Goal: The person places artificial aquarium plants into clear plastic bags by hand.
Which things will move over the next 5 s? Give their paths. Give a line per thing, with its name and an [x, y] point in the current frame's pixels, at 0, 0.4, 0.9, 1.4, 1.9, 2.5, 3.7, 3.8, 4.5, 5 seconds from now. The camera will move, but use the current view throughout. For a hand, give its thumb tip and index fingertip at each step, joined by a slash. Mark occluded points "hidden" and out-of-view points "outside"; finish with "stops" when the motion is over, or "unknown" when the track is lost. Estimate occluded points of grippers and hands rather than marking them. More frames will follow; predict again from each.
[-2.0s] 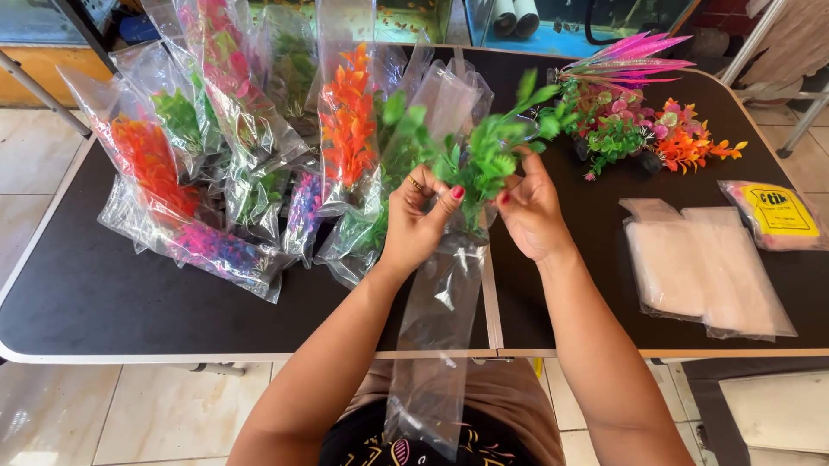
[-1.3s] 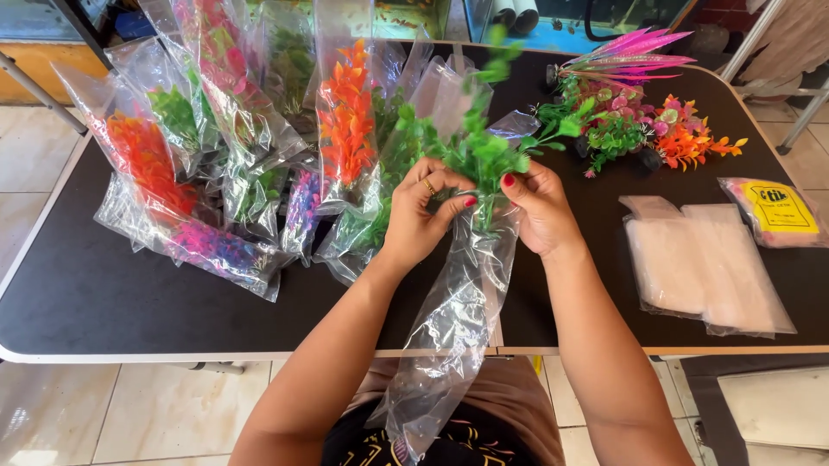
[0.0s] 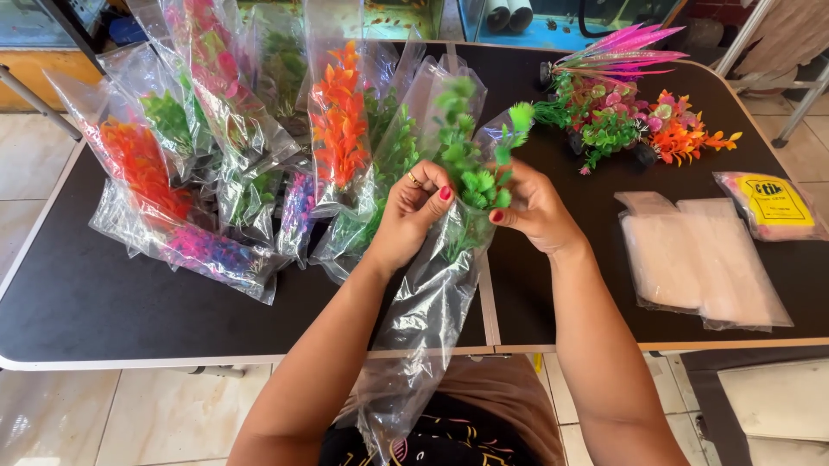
large green plastic plant: [471, 179] [470, 192] [465, 193] [458, 189] [470, 204] [477, 213] [452, 256] [449, 260] [462, 293] [507, 256]
large clear plastic bag: [422, 326] [414, 323] [418, 324] [420, 299] [430, 307] [468, 298] [436, 315] [432, 314] [457, 290] [511, 239]
left hand: [455, 186]/[450, 191] [459, 190]/[453, 194] [449, 183]/[446, 189] [443, 177]/[439, 183] [460, 190]/[454, 189] [466, 201]/[457, 198] [447, 180]/[442, 188] [449, 182]/[443, 190] [465, 199]/[469, 184] [476, 228]/[479, 225]
right hand: [488, 219]/[484, 177] [471, 243]/[478, 234] [479, 243]/[477, 211] [473, 231]/[477, 211] [488, 215]/[498, 222] [513, 179]/[509, 200] [472, 209]/[476, 174] [467, 215]/[467, 178] [488, 186]/[481, 185] [558, 148]/[560, 134]

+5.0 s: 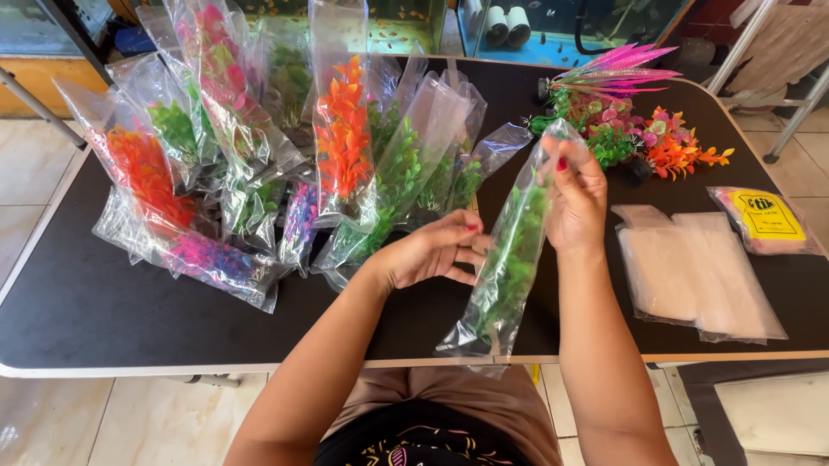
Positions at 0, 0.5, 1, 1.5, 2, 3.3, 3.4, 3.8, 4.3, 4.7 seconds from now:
large green plastic plant: [509, 265] [486, 224] [494, 208] [496, 197] [505, 228] [507, 223] [505, 226] [508, 230] [491, 235] [282, 39]
large clear plastic bag: [513, 249] [499, 215] [507, 196] [512, 178] [520, 217] [531, 212] [528, 215] [528, 220] [512, 224] [282, 11]
left hand: [479, 237]/[482, 234] [453, 266]/[456, 235] [453, 261]/[466, 231] [480, 258]/[472, 245] [464, 282]/[458, 270] [452, 262]/[449, 249] [449, 270]/[448, 250] [449, 273]/[454, 246] [424, 268]/[426, 265] [285, 125]/[287, 138]
right hand: [559, 160]/[561, 146] [600, 148]/[620, 118] [654, 153]/[670, 136] [502, 183]/[498, 170] [612, 148]/[602, 141] [610, 155]/[595, 145] [619, 153]/[619, 150] [643, 150]/[628, 155] [644, 151]/[636, 157] [546, 162]/[545, 165]

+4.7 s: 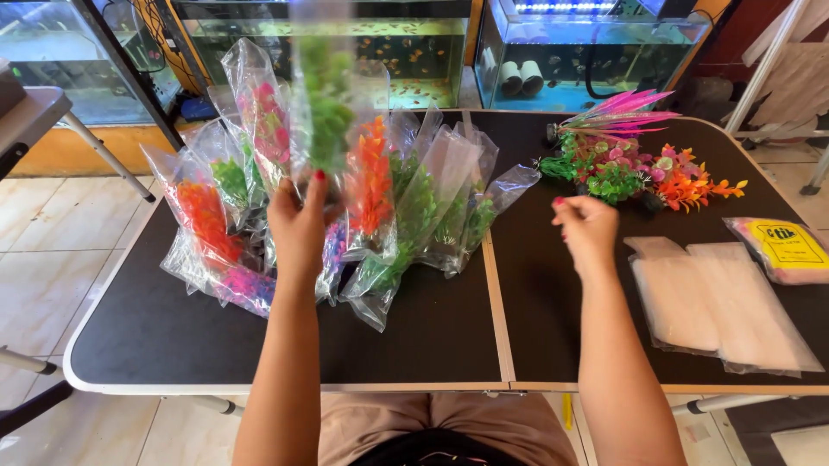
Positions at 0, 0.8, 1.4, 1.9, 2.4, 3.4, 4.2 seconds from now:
large green plastic plant: [324, 116] [344, 137] [336, 179] stops
large clear plastic bag: [324, 97] [343, 126] [337, 166] stops
narrow clear plastic bag: hidden hidden hidden hidden hidden [664, 281] [510, 245]
bagged pink and green plant: [269, 132] [269, 132] [252, 165] [255, 180] [264, 196] stops
left hand: [322, 177]/[324, 187] [347, 185]/[322, 176] [296, 181]/[215, 169] [302, 198]/[231, 183] [303, 184]/[245, 170] [512, 337]/[508, 322] [504, 252]/[505, 250]
right hand: [558, 201]/[557, 204] [521, 230]/[516, 229] [537, 239]/[534, 241] [526, 242]/[524, 238] [540, 240]/[538, 239] [673, 291]/[670, 300] [519, 198]/[512, 237]

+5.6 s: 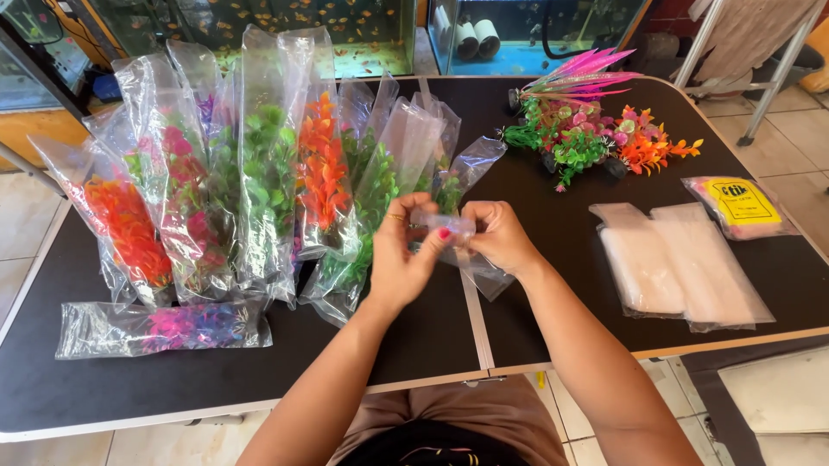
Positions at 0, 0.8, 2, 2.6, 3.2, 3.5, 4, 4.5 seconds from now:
small green plastic plant: [523, 132] [528, 120] [483, 166] [509, 166] [435, 184] stops
narrow clear plastic bag: [464, 251] [466, 262] [446, 235] [465, 210] [445, 275] [450, 286] [452, 297] [447, 296]
left hand: [452, 229]/[429, 201] [461, 236]/[458, 248] [442, 223]/[435, 222] [455, 243]/[440, 261] [442, 226]/[437, 225] [438, 218]/[433, 208] [440, 220]/[433, 225] [438, 219]/[434, 218]
right hand: [441, 241]/[462, 238] [508, 157]/[497, 117] [442, 206]/[441, 200] [474, 186]/[475, 185] [446, 209]/[444, 212] [439, 223]/[447, 229] [445, 213]/[447, 223] [466, 194]/[457, 178]

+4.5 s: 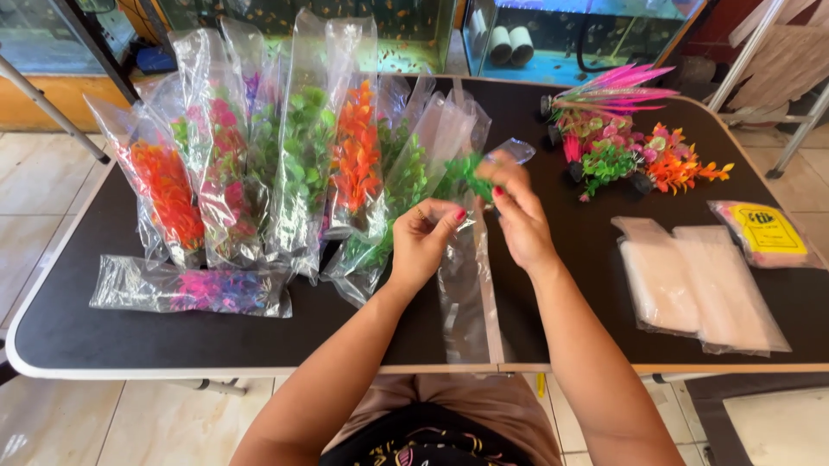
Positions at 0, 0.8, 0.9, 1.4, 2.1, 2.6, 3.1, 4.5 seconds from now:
small green plastic plant: [469, 177] [525, 157] [527, 164] [528, 171] [529, 178] [526, 183] [528, 177] [489, 192]
narrow clear plastic bag: [466, 285] [449, 302] [449, 302] [447, 300] [447, 301] [446, 304] [447, 299] [443, 308]
left hand: [466, 210]/[461, 208] [479, 220]/[477, 215] [480, 223]/[474, 218] [474, 220]/[459, 222] [478, 230]/[456, 219] [478, 230]/[454, 220] [481, 228]/[458, 215] [489, 236]/[475, 204]
right hand: [495, 187]/[488, 171] [514, 177]/[519, 169] [512, 179]/[521, 169] [519, 190]/[528, 184] [511, 190]/[520, 186] [510, 200]/[517, 198] [511, 191]/[519, 186] [470, 206]/[483, 205]

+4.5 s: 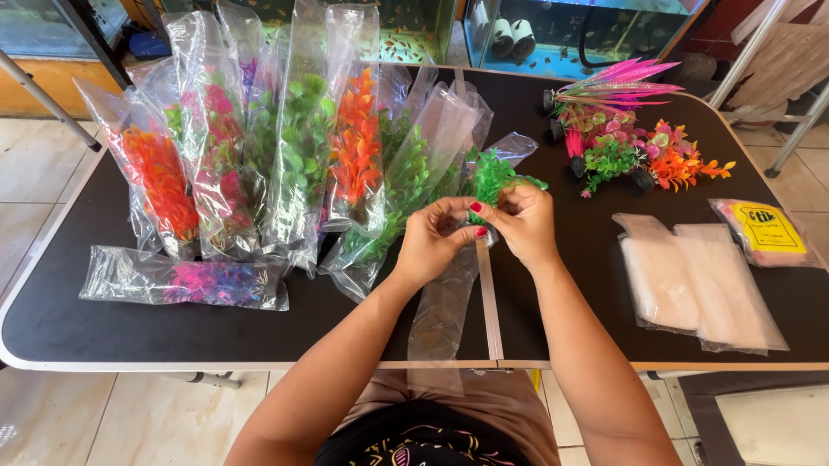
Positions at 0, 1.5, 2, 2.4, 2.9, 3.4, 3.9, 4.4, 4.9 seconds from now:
small green plastic plant: [491, 188] [476, 188] [482, 199] [480, 206] [478, 221] [471, 238] [477, 232] [477, 251] [472, 253]
narrow clear plastic bag: [443, 304] [495, 307] [508, 309] [466, 308] [471, 302] [445, 308] [474, 296] [481, 303] [475, 299]
left hand: [491, 232]/[477, 200] [464, 203]/[461, 205] [474, 212]/[468, 214] [470, 206]/[460, 210] [466, 206]/[458, 211] [470, 208]/[464, 214] [477, 216]/[467, 214] [470, 207]/[463, 215] [463, 202]/[460, 214]
right hand: [472, 202]/[485, 201] [486, 204]/[487, 205] [484, 198]/[488, 202] [478, 206]/[488, 199] [480, 210]/[484, 214] [492, 218]/[480, 240] [485, 209]/[481, 207] [478, 225]/[484, 237] [481, 218]/[479, 212]

